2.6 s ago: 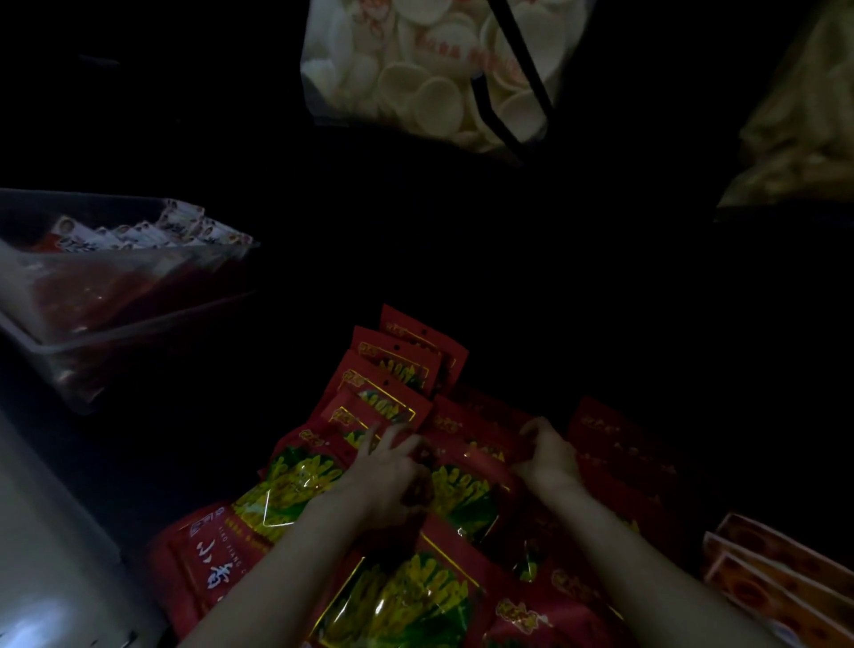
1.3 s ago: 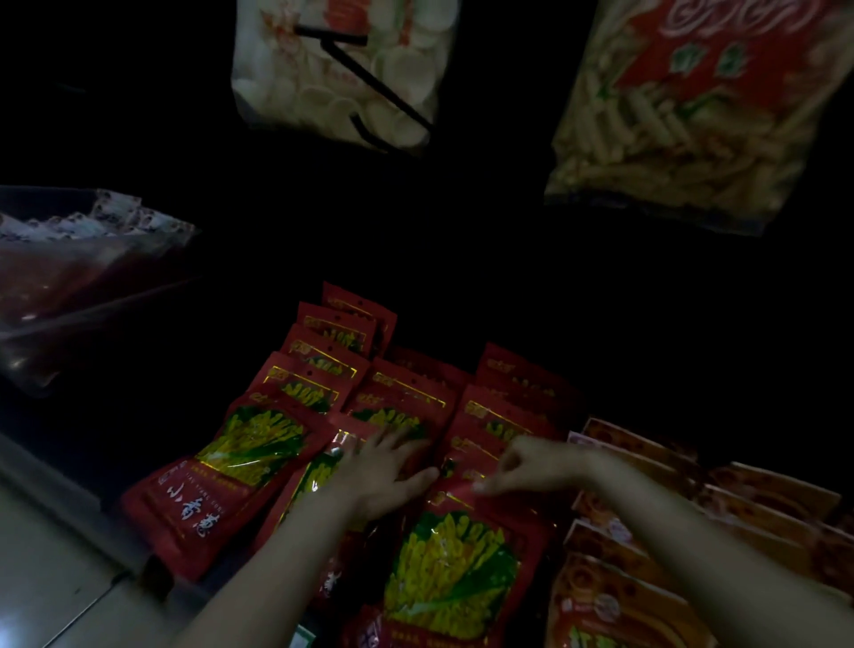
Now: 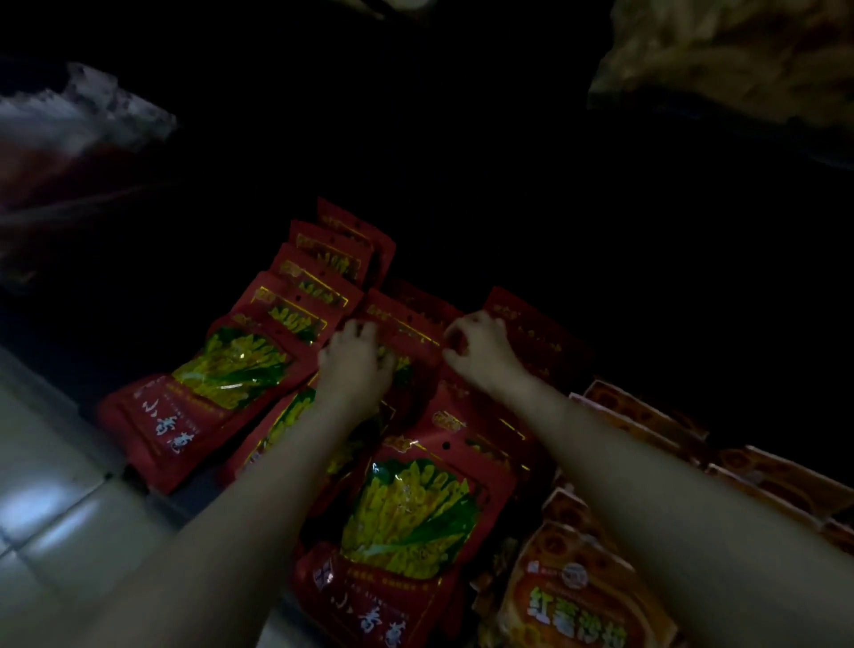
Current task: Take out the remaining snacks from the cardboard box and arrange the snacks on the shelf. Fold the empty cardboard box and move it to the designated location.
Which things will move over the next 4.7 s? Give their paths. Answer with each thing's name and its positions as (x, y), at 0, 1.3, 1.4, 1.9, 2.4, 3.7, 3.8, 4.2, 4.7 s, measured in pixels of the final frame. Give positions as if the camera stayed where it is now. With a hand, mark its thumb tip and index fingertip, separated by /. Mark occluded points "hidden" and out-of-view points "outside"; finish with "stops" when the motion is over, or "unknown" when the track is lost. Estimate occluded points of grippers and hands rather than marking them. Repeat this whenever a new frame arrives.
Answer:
red snack packet with green and yellow picture: (394, 354) (706, 188) (706, 188) hidden hidden hidden hidden hidden hidden

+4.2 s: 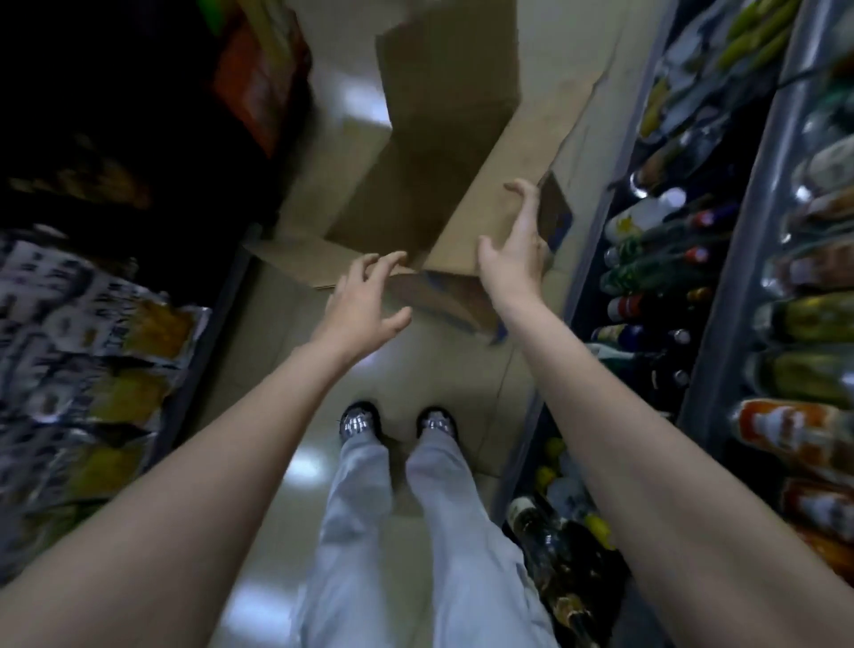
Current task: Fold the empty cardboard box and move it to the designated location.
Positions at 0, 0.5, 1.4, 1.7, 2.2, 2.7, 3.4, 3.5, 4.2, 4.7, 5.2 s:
cardboard box with blue stripe and pink print: (427, 200) (278, 481) outside outside outside outside outside outside outside outside outside
left hand: (409, 305)/(400, 246) outside/(118, 528) outside outside unknown
right hand: (486, 238)/(508, 181) (60, 552)/outside outside unknown

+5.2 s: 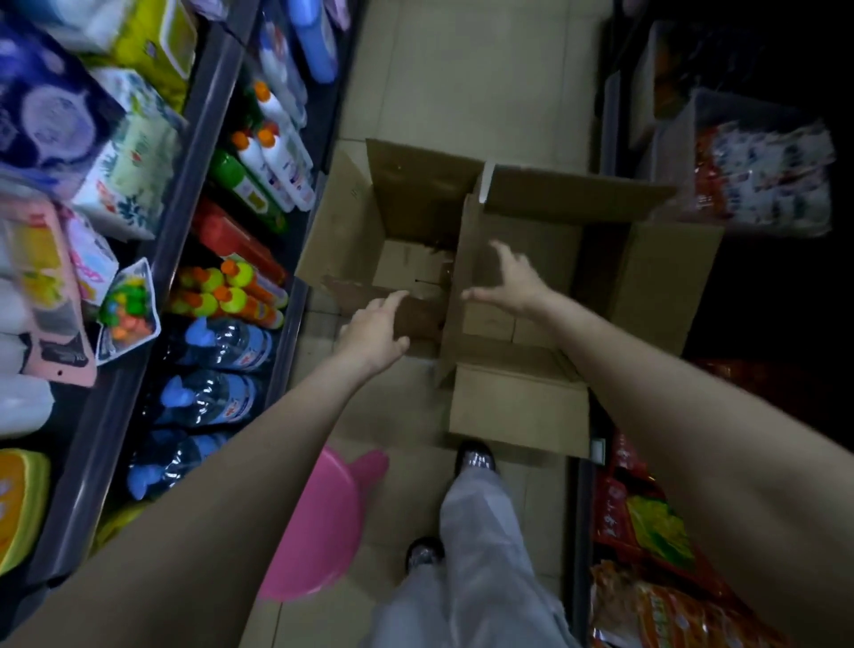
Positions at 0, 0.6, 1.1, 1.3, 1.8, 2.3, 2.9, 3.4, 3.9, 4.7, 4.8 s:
cardboard box with blue stripe and pink print: (547, 294) (547, 294) (526, 265) (538, 224) outside outside outside outside outside outside outside
brown cardboard box with red print and barcode: (394, 240) (394, 240) (404, 244) (395, 226) (323, 127) outside outside outside outside outside outside
left hand: (408, 336)/(403, 285) (428, 324)/(433, 287) (417, 306)/(423, 301) (421, 248)/(424, 243) outside outside outside outside outside outside outside
right hand: (461, 294)/(489, 240) (469, 349)/(491, 294) (499, 325)/(493, 308) (521, 260)/(503, 243) outside outside outside outside outside outside outside

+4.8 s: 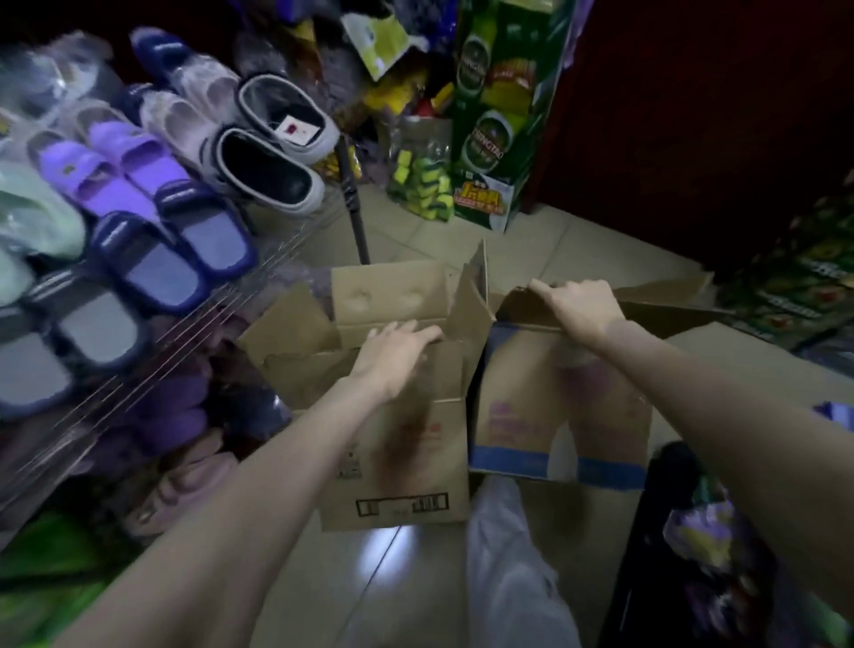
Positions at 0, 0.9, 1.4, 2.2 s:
cardboard box with blue stripe and pink print: (563, 390) (642, 126) stops
brown cardboard box with red print and barcode: (387, 401) (472, 248) (538, 158) (612, 180)
left hand: (418, 345)/(441, 327) (481, 198)/(486, 191) (554, 44)/(561, 31) (611, 155)/(608, 155)
right hand: (563, 298)/(532, 267) (544, 197)/(540, 196) (571, 27)/(565, 26) (675, 157)/(653, 154)

